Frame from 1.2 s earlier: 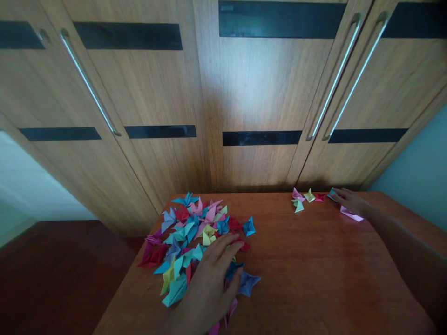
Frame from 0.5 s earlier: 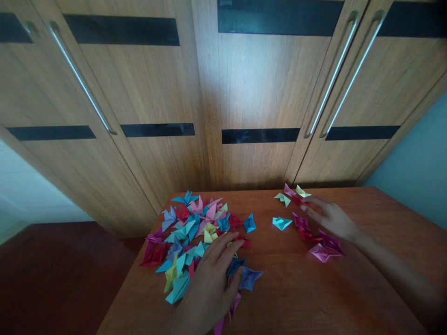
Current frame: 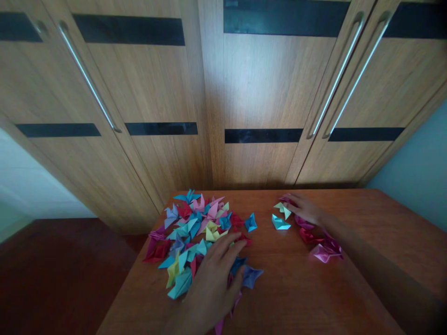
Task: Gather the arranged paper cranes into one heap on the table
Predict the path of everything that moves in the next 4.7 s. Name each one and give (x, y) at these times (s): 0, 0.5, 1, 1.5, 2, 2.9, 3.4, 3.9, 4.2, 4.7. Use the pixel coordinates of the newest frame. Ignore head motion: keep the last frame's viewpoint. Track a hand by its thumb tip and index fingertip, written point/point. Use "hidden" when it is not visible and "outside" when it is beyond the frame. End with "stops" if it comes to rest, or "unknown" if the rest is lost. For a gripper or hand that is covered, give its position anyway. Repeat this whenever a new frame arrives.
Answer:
small pink paper crane: (291, 208) (287, 226) (293, 226) (287, 215) (287, 215) (284, 213) (255, 229) hidden hidden hidden
pale green paper crane: (293, 222) (286, 245) (288, 244) hidden hidden hidden hidden hidden hidden hidden
turquoise paper crane: (280, 223) (267, 246) (265, 250) (263, 255) (260, 261) (260, 261) (260, 268) hidden hidden hidden
large pink paper crane: (323, 252) (323, 252) (333, 264) (305, 254) (253, 225) (228, 249) hidden hidden hidden hidden
red paper crane: (301, 217) (302, 234) (302, 234) (301, 238) (246, 216) hidden hidden hidden hidden hidden
magenta paper crane: (306, 233) (311, 245) (311, 245) (314, 247) hidden hidden hidden hidden hidden hidden
heap of colorful paper cranes: (198, 239) (198, 239) (198, 239) (198, 239) (198, 239) (198, 239) (207, 247) (200, 256) (199, 259) (201, 254)
left hand: (237, 267)/(249, 242) (283, 294)/(287, 239) (299, 267)/(295, 218) (300, 248)/(308, 231) (242, 223)/(253, 210) (212, 263)/(215, 239) (216, 258)/(221, 240) (194, 251)/(193, 232) (179, 252)/(177, 232) outside/(186, 274)

